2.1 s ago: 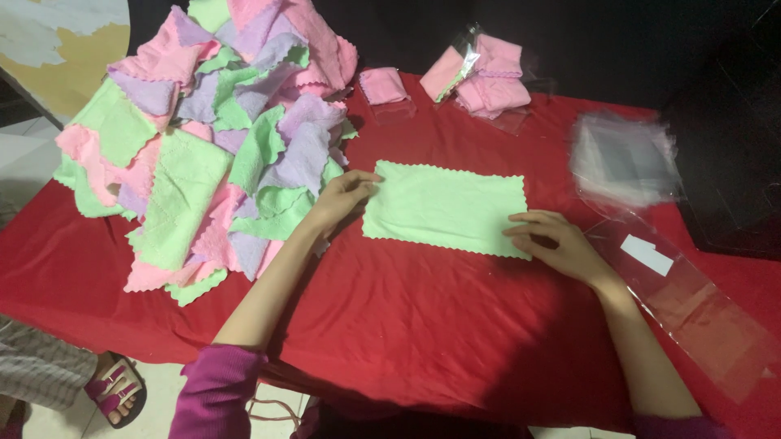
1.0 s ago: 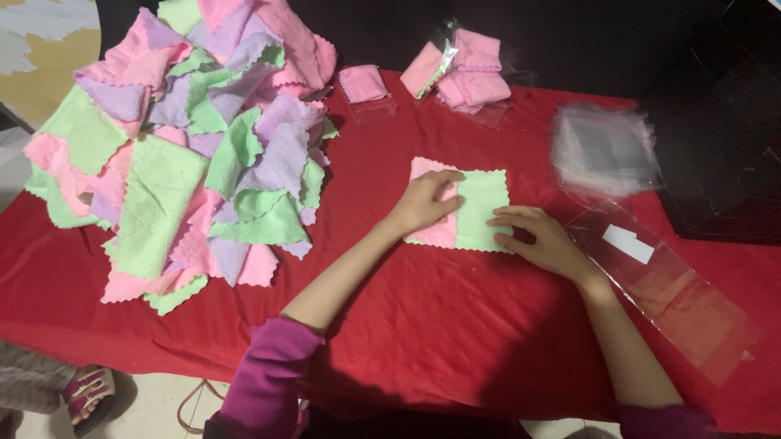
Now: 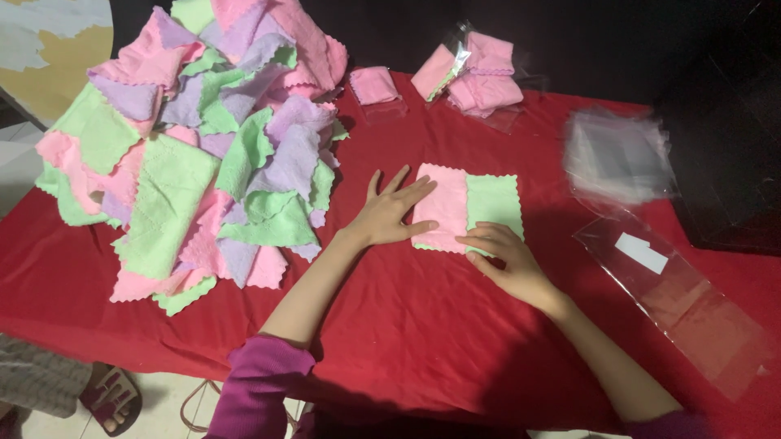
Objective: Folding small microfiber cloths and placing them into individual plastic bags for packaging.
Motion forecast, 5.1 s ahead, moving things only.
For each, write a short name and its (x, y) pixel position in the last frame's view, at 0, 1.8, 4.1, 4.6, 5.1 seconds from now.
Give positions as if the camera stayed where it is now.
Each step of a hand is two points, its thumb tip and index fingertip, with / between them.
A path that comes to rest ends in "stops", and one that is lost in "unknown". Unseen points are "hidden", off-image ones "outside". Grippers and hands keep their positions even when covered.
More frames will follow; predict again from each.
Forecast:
pink and green cloth: (467, 210) (443, 206) stops
left hand: (436, 229)/(436, 185) (421, 221)/(423, 181) unknown
right hand: (469, 259)/(459, 243) (438, 195)/(448, 194) (434, 217)/(418, 206) (432, 215)/(417, 206) (460, 206)/(441, 187)

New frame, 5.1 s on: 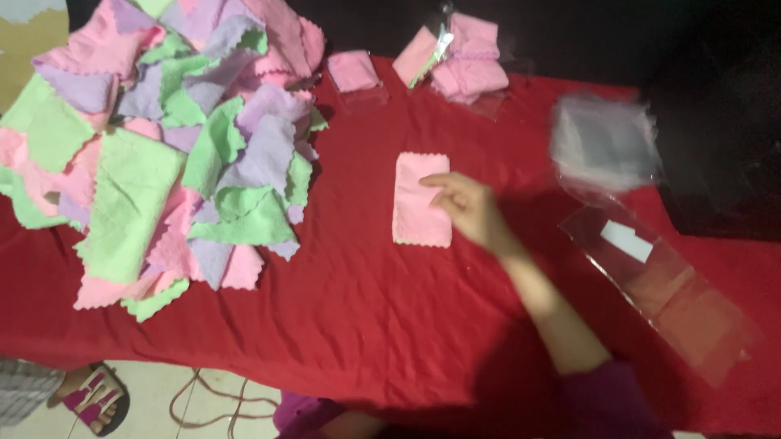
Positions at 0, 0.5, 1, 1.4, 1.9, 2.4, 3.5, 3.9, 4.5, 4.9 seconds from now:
pink and green cloth: (422, 199) (419, 198) (422, 182) (425, 169) stops
small clear plastic bag: hidden hidden hidden hidden hidden hidden (444, 185) (425, 196) (424, 192) (379, 148)
left hand: outside (382, 310)/(415, 306) (397, 222)/(411, 193) (411, 165)/(404, 175) (406, 164)/(394, 179) (366, 164)/(359, 152) (416, 174)/(424, 185) (412, 182)/(413, 182) (405, 157)/(424, 170) (375, 146)/(376, 132)
right hand: (442, 200)/(422, 181) (447, 235)/(428, 205) (452, 197)/(453, 198) (454, 166)/(448, 173) (443, 169)/(455, 181) (529, 135)/(526, 133) (452, 193)/(440, 180) (457, 179)/(471, 130) (463, 179)/(451, 176) (448, 189)/(452, 162)

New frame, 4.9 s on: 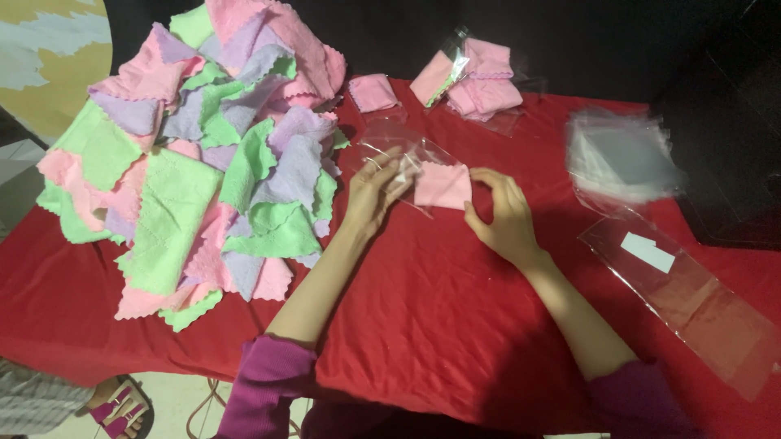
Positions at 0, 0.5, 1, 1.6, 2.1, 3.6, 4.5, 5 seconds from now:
pink and green cloth: (443, 185) (475, 192) (483, 197) (480, 194) (478, 195) (462, 182) (444, 181) (439, 179)
small clear plastic bag: (400, 165) (399, 158) (400, 159) (410, 162) (405, 159) (415, 166) (416, 164) (430, 175)
left hand: (397, 163)/(397, 150) (382, 158)/(381, 145) (388, 157)/(386, 141) (411, 166)/(412, 149) (424, 172)/(424, 150) (442, 187)/(434, 163) (447, 192)/(431, 165) (460, 187)/(442, 173)
right hand: (468, 202)/(473, 176) (491, 187)/(494, 184) (479, 187)/(481, 177) (472, 188)/(488, 175) (471, 184)/(480, 170) (472, 184)/(475, 167) (467, 185)/(466, 183) (462, 188)/(460, 184)

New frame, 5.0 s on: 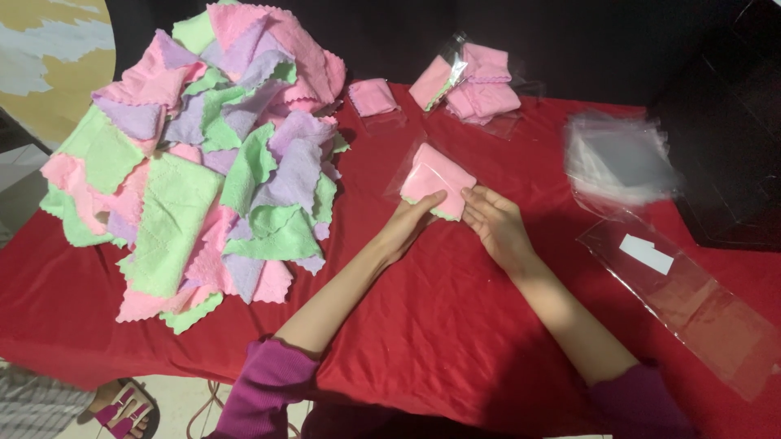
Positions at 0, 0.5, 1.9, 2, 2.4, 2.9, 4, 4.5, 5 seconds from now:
pink and green cloth: (438, 182) (441, 175) (415, 140) (411, 101) (391, 89) stops
small clear plastic bag: (430, 178) (441, 179) (417, 140) (413, 103) (392, 91) stops
purple and green cloth: (238, 102) (238, 102) (238, 102) (238, 102) (238, 102) (244, 90) (453, 183) (491, 178) (437, 179)
left hand: (459, 190)/(441, 176) (430, 183)/(431, 183) (409, 151)/(398, 150) (404, 111)/(388, 112) (359, 93)/(358, 83) (257, 83)/(238, 80) (501, 164)/(487, 162) (469, 129)/(457, 141) (335, 100)/(344, 120)
right hand: (461, 191)/(459, 187) (466, 198)/(466, 185) (504, 187)/(501, 188) (508, 192)/(502, 191) (487, 193)/(486, 189) (482, 197)/(478, 193) (488, 180)/(495, 163) (502, 176)/(509, 163) (569, 149)/(560, 160)

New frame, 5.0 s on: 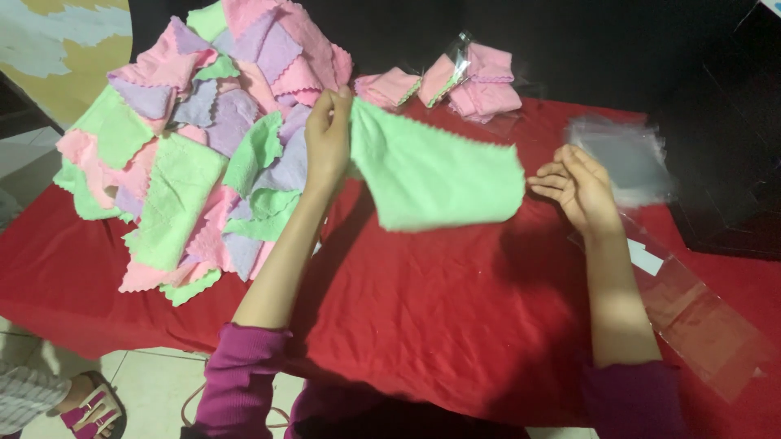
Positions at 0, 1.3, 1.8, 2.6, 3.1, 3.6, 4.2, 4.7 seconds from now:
purple and green cloth: (433, 171) (462, 184) (463, 193) (476, 202) stops
left hand: (340, 91)/(347, 111) (379, 148)/(371, 142) (397, 197)/(377, 200) (444, 185)/(440, 185) (476, 223)/(466, 221) (449, 199)/(457, 175) (459, 216)/(453, 181) (454, 204)/(449, 176)
right hand: (566, 149)/(556, 159) (535, 192)/(541, 182) (525, 223)/(537, 194) (528, 229)/(532, 215) (525, 229)/(529, 216) (468, 231)/(462, 216) (479, 179)/(474, 169) (495, 221)/(494, 199)

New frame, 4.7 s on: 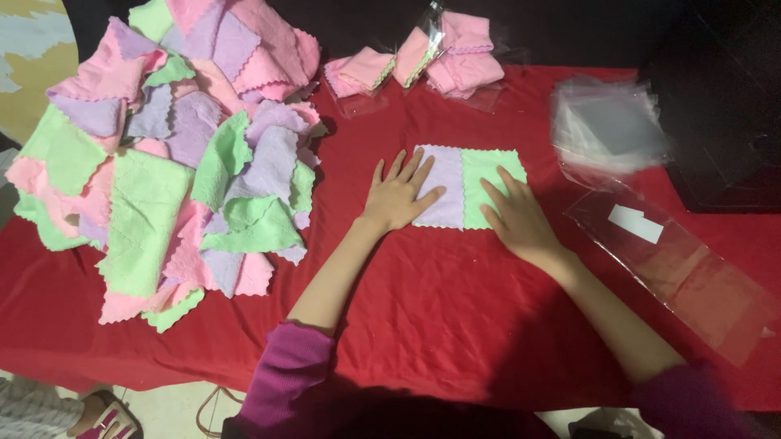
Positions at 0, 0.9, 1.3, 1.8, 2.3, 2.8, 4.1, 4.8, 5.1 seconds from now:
purple and green cloth: (467, 188) (469, 191) (467, 192) (468, 192) (469, 190) (472, 191) (437, 187) stops
left hand: (439, 192)/(432, 161) (423, 199)/(418, 167) (431, 219)/(418, 167) (423, 224)/(421, 174) (422, 191)/(421, 169) (427, 220)/(413, 166) (413, 195)/(421, 169) (423, 194)/(425, 186) (424, 195)/(425, 187)
right hand: (483, 206)/(480, 181) (524, 207)/(533, 197) (507, 190)/(524, 170) (456, 199)/(465, 195) (461, 204)/(458, 192) (523, 186)/(543, 187) (442, 234)/(439, 208) (435, 228)/(440, 207) (461, 220)/(454, 210)

